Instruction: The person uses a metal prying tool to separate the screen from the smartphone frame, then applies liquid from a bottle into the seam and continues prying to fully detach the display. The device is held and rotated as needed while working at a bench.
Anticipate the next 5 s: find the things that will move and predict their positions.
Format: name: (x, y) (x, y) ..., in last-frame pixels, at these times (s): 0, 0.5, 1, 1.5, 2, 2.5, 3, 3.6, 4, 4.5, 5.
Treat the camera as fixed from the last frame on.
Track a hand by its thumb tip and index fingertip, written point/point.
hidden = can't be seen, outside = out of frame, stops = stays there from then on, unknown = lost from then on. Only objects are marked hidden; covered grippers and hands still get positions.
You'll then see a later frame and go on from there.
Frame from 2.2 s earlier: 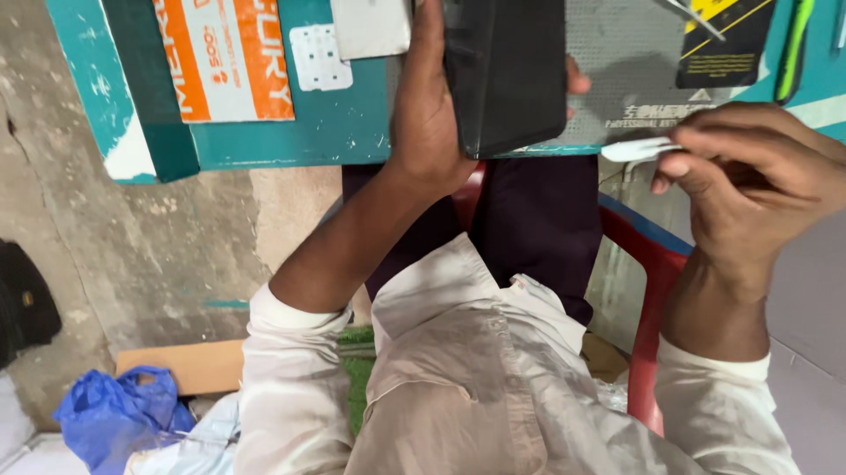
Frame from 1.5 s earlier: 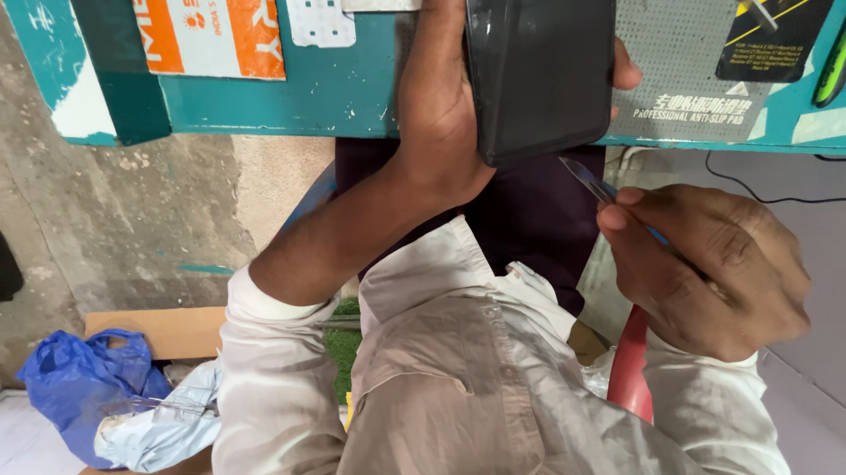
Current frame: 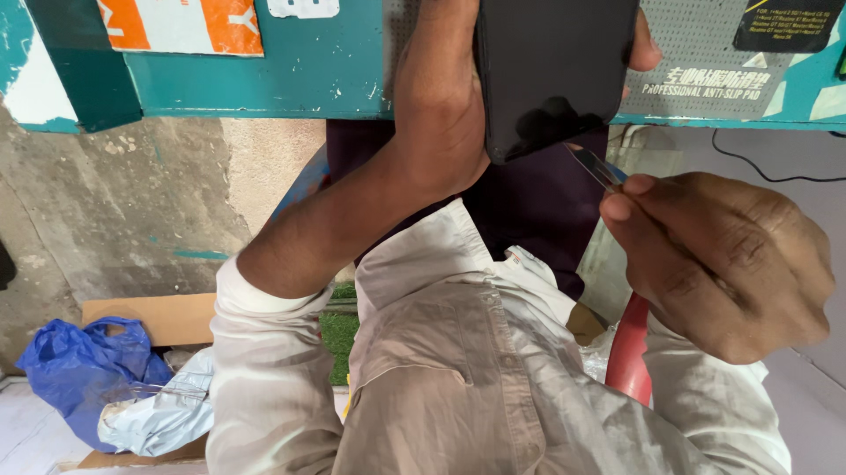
black smartphone: (555, 55) (563, 60) (566, 64) (569, 72) (586, 77) (584, 79) (586, 79) (582, 81) (567, 74) (567, 77) (550, 75)
thin metal prying blade: (611, 182) (612, 184) (610, 185) (604, 186) (567, 178) (588, 167) (580, 165) (567, 166) (577, 152) (572, 158) (580, 150)
left hand: outside/(599, 60) outside/(607, 73) outside/(608, 84) (510, 1)/(606, 56) (534, 83)/(575, 4) (495, 95)/(532, 34) (500, 101)/(533, 46) (511, 98)/(535, 41) (485, 110)/(501, 102) (464, 91)/(483, 114) (476, 70)/(517, 92)
right hand: (607, 198)/(614, 208) (618, 204)/(618, 208) (632, 210)/(616, 206) (618, 207)/(607, 203) (589, 178)/(587, 183) (608, 179)/(607, 186) (588, 177)/(597, 191) (586, 173)/(579, 182) (599, 177)/(588, 165) (585, 171)/(580, 172) (594, 173)/(581, 166)

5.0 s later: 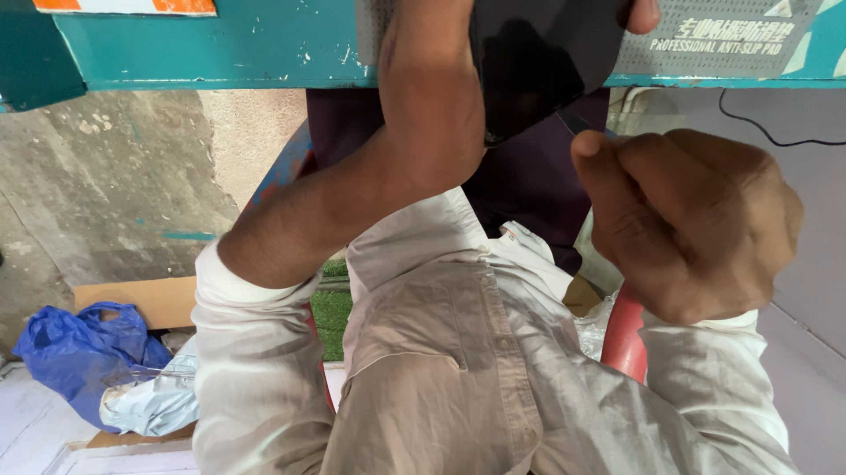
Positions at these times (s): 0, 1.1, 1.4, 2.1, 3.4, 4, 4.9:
black smartphone: (545, 40) (557, 34) (565, 41) (573, 44) (555, 42) (544, 42) (552, 49)
thin metal prying blade: (578, 127) (591, 156) (582, 147) (571, 139) (563, 114) (574, 113) (556, 127)
left hand: (461, 36)/(509, 60) (463, 19)/(540, 5) (469, 76)/(475, 0) (492, 63)/outside (465, 77)/(480, 65) (424, 75)/(450, 72) (445, 79)/(468, 62)
right hand: (594, 152)/(580, 146) (620, 171)/(604, 176) (614, 179)/(592, 160) (598, 173)/(585, 154) (587, 122)/(579, 127) (594, 118)/(590, 117) (581, 146)/(569, 133)

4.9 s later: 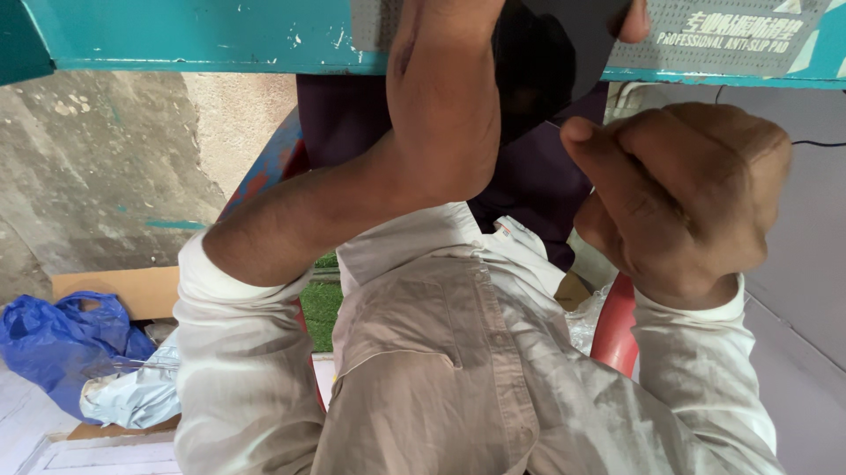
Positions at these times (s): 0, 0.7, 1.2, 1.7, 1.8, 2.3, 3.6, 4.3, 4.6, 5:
black smartphone: (551, 46) (540, 40) (542, 49) (549, 52) (551, 51) (557, 54) (566, 56) (540, 38) outside outside
thin metal prying blade: (558, 127) (559, 121) (580, 155) (581, 142) (581, 140) (571, 137) (567, 128) (587, 104) outside outside
left hand: (442, 74)/(466, 57) (436, 73)/(456, 51) (434, 69)/(453, 46) (436, 65)/(455, 37) (438, 64)/(457, 35) (453, 68)/(473, 34) (500, 62)/(528, 37) (499, 59)/(508, 35) (503, 83)/outside (579, 99)/outside
right hand: (582, 147)/(572, 133) (610, 143)/(569, 133) (622, 162)/(610, 164) (619, 151)/(602, 151) (620, 152)/(602, 152) (611, 162)/(590, 148) (609, 141)/(583, 136) (602, 128)/(611, 114) outside outside

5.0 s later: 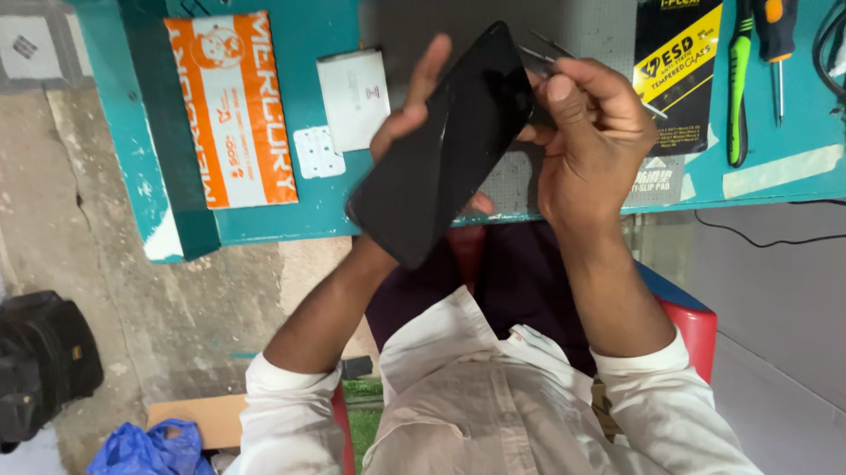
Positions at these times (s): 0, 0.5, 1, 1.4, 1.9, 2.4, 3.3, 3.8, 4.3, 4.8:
black smartphone: (443, 145) (501, 176) (486, 163) (489, 154) (481, 142) (471, 141) (476, 149) (471, 148) (479, 152) (481, 154)
thin metal prying blade: (539, 57) (527, 81) (553, 87) (574, 98) (535, 89) (532, 125) (536, 105) (493, 89) (540, 94) (550, 78)
left hand: (493, 201)/(433, 98) (441, 170)/(458, 99) (484, 134)/(475, 89) (490, 137)/(476, 92) (492, 129)/(468, 76) (491, 128)/(463, 72) (493, 135)/(475, 92) (490, 131)/(467, 89) (491, 138)/(469, 93) (492, 147)/(476, 101)
right hand: (562, 85)/(564, 66) (534, 85)/(550, 69) (546, 87)/(565, 72) (541, 98)/(564, 83) (523, 85)/(547, 81) (500, 84)/(515, 91) (498, 73)/(509, 75) (490, 84)/(499, 87) (512, 86)/(514, 78) (517, 93)/(522, 81)

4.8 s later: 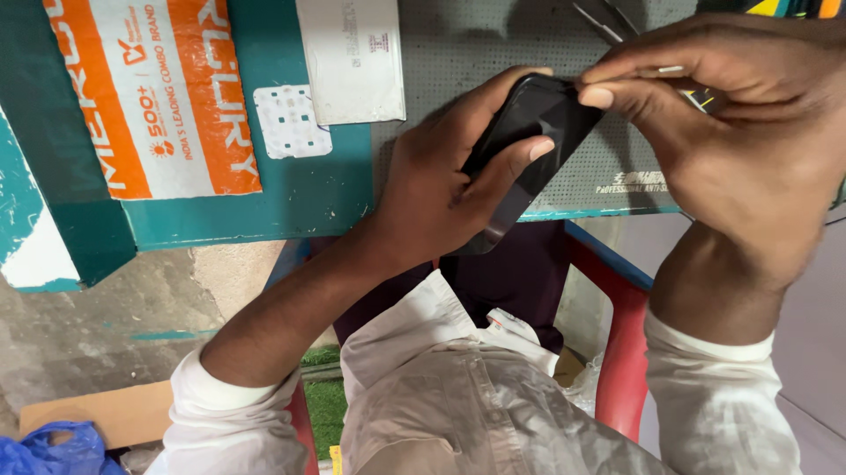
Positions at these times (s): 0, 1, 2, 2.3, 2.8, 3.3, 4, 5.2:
black smartphone: (526, 158) (514, 158) (506, 31) (466, 90) (500, 125) (541, 209) (592, 265) (590, 253)
thin metal prying blade: (648, 73) hidden (512, 189) (506, 210) (583, 93) (627, 152) (713, 267) (725, 256)
left hand: (543, 151)/(528, 84) (551, 124)/(551, 56) (337, 18)/outside (296, 51)/(549, 33) (361, 105)/(577, 49) (416, 200)/(581, 182) (524, 288)/(620, 233) (533, 252)/(599, 245)
right hand: (594, 85)/(605, 69) (628, 128)/(621, 112) (538, 187)/(516, 175) (531, 221)/(524, 211) (575, 105)/(584, 69) (642, 109)/(657, 106) (706, 256)/(766, 297) (714, 246)/(754, 275)

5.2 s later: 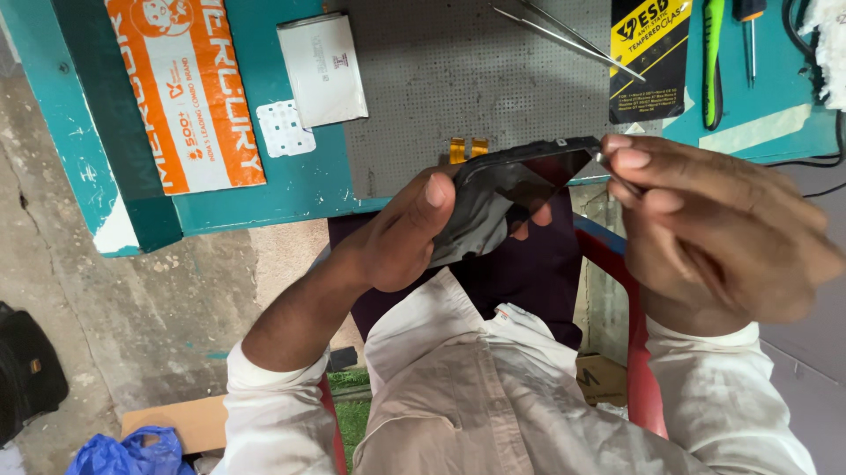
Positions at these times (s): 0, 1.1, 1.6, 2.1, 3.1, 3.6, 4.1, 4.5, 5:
black smartphone: (505, 195) (505, 195) (503, 197) (502, 195) (510, 188) (495, 200) (498, 210) (501, 209) (493, 213)
thin metal prying blade: (624, 182) (604, 180) (604, 173) (593, 169) (606, 168) (608, 171) (631, 193) (652, 207) (647, 174)
left hand: (430, 182)/(535, 200) (441, 190)/(539, 174) (436, 178)/(535, 185) (444, 171)/(528, 200) (451, 184)/(525, 203) (433, 156)/(531, 195) (419, 154)/(530, 217) (413, 152)/(534, 213) (404, 158)/(540, 205)
right hand: (618, 177)/(647, 193) (599, 177)/(621, 184) (610, 177)/(622, 176) (596, 176)/(600, 179) (611, 180)/(629, 168) (621, 199)/(629, 169) (632, 189)/(654, 182) (652, 195)/(681, 189) (657, 175)/(673, 160)

